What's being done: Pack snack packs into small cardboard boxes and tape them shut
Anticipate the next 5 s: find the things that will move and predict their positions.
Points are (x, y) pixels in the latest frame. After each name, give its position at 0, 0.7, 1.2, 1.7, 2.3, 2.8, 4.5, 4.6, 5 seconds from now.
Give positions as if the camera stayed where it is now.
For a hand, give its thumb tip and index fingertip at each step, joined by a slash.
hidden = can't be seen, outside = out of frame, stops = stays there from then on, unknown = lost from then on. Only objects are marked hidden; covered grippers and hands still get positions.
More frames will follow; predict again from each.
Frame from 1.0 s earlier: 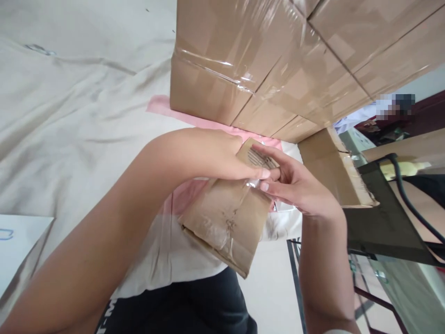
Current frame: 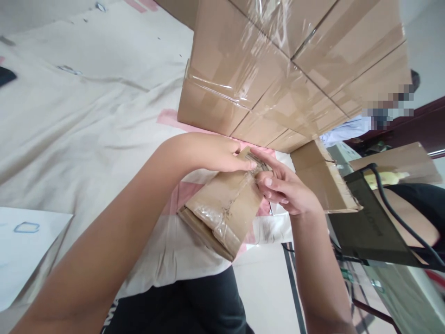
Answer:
small brown cardboard box: (224, 204) (220, 200) (221, 204) (227, 207) (231, 198) (237, 197) (246, 196) (249, 196) (256, 191)
left hand: (257, 163)/(240, 148) (254, 155)/(242, 151) (246, 178)/(243, 158) (252, 184)/(243, 169) (254, 176)/(236, 167) (260, 176)/(239, 170) (263, 177)/(252, 170) (268, 179)/(256, 167) (250, 210)/(260, 171)
right hand: (262, 180)/(251, 149) (251, 186)/(248, 147) (249, 186)/(246, 150) (253, 193)/(259, 157) (252, 196)/(250, 181) (279, 162)/(279, 152) (271, 155)/(270, 153) unknown

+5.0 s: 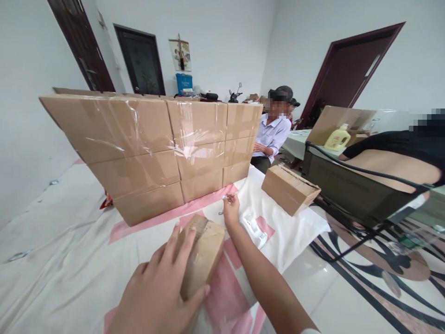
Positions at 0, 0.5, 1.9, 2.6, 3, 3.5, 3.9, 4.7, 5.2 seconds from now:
small brown cardboard box: (189, 262) (167, 259) (158, 249) (165, 222) stops
small piece of clear tape: (227, 198) (227, 198) (215, 203) (220, 196) (216, 198) (215, 199) (215, 200) (216, 202) (220, 203)
left hand: (198, 282)/(195, 233) (164, 275)/(192, 242) (157, 247)/(176, 228) (217, 192)/(219, 190) (212, 200)/(212, 198) (213, 201)/(214, 198) (215, 202)/(215, 196) (216, 204)/(217, 202) (218, 204)/(219, 203)
right hand: (225, 197)/(227, 196) (224, 199)/(227, 196) (215, 201)/(215, 193) (222, 196)/(223, 190) (219, 197)/(222, 193) (218, 198)/(221, 194) (218, 201)/(219, 195) (221, 202)/(220, 196) (223, 202)/(225, 197)

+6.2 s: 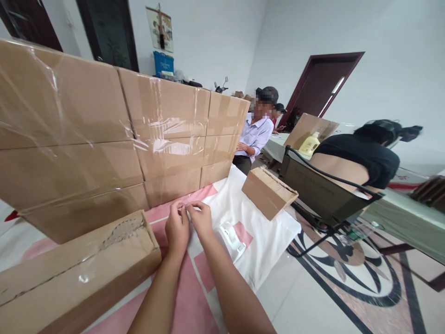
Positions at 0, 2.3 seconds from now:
left hand: (184, 208)/(183, 203) (144, 216)/(143, 215)
right hand: (189, 206)/(186, 207) (146, 255)/(149, 237)

